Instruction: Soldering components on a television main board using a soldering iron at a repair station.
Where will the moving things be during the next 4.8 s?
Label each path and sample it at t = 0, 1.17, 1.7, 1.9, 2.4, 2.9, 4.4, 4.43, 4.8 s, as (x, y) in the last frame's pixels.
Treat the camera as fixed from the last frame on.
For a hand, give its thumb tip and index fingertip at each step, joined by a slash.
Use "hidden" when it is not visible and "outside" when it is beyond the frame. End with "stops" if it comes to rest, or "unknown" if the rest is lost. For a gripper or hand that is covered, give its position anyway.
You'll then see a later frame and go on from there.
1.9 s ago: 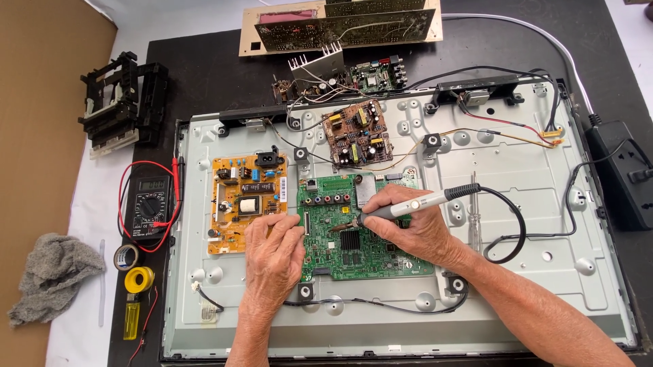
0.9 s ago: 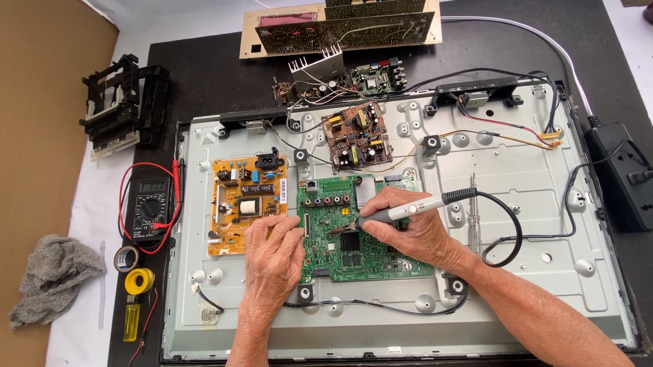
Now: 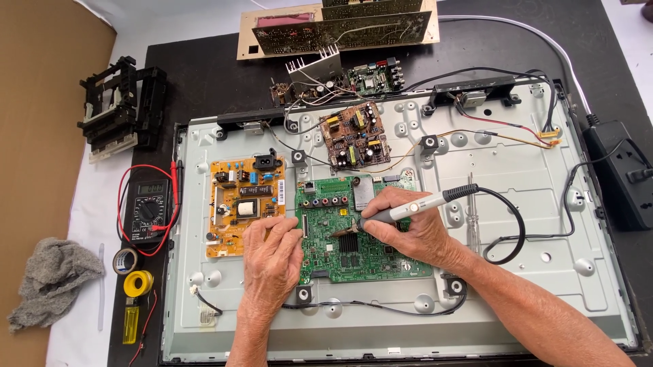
right hand: (365, 223)/(366, 217) (366, 223)/(365, 217) (364, 224)/(365, 219) (363, 225)/(365, 221) (365, 225)/(363, 217) (362, 228)/(361, 219) (357, 235)/(357, 230) stops

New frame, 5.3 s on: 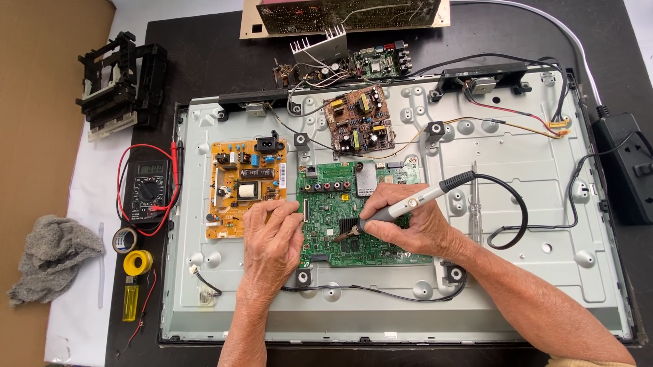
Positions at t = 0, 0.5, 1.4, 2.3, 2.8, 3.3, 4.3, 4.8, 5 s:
white and grey soldering iron: (406, 205) (405, 206) (404, 207) (408, 205) (410, 205) (429, 198) (413, 214) stops
right hand: (360, 222)/(358, 218) (360, 222)/(358, 218) (360, 224)/(358, 220) (362, 222)/(361, 216) (362, 223)/(361, 217) (382, 215)/(384, 216) (366, 225)/(368, 228) stops

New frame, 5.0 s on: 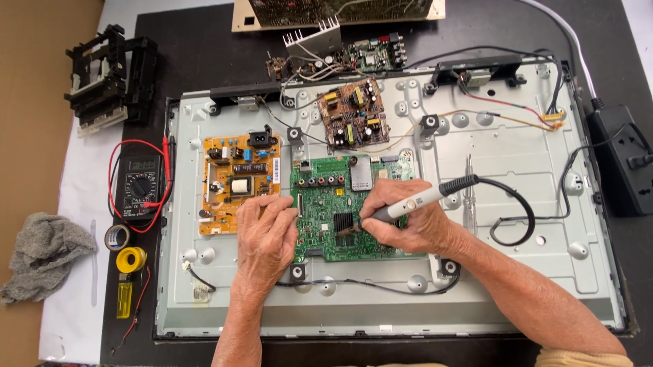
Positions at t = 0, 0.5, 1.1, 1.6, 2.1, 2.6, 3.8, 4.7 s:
white and grey soldering iron: (406, 206) (399, 209) (398, 211) (396, 210) (394, 212) (394, 211) (481, 170) (516, 208)
right hand: (359, 219)/(360, 219) (353, 227)/(350, 224) (352, 227)/(350, 226) (349, 228)/(349, 227) (348, 230)/(347, 227) (348, 230)/(347, 227) (427, 178)/(416, 166) (463, 217)/(465, 203)

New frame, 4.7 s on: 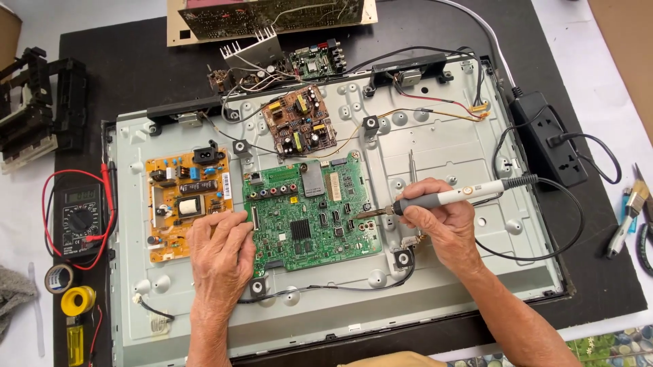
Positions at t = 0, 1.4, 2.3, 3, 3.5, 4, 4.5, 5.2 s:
white and grey soldering iron: (452, 196) (472, 232) (467, 230) (475, 230) (469, 230) (469, 228) (464, 231) (473, 232)
left hand: (250, 226)/(250, 225) (339, 274)/(340, 257) (338, 262)/(341, 245) (338, 260)/(340, 249) (338, 259)/(339, 257) (340, 261)/(339, 258) (340, 260)/(338, 259) (334, 259)/(338, 257)
right hand: (408, 211)/(408, 197) (422, 223)/(426, 218) (418, 222)/(421, 216) (425, 220)/(427, 216) (421, 219)/(424, 214) (420, 220)/(422, 213) (415, 222)/(418, 216) (420, 229)/(421, 229)

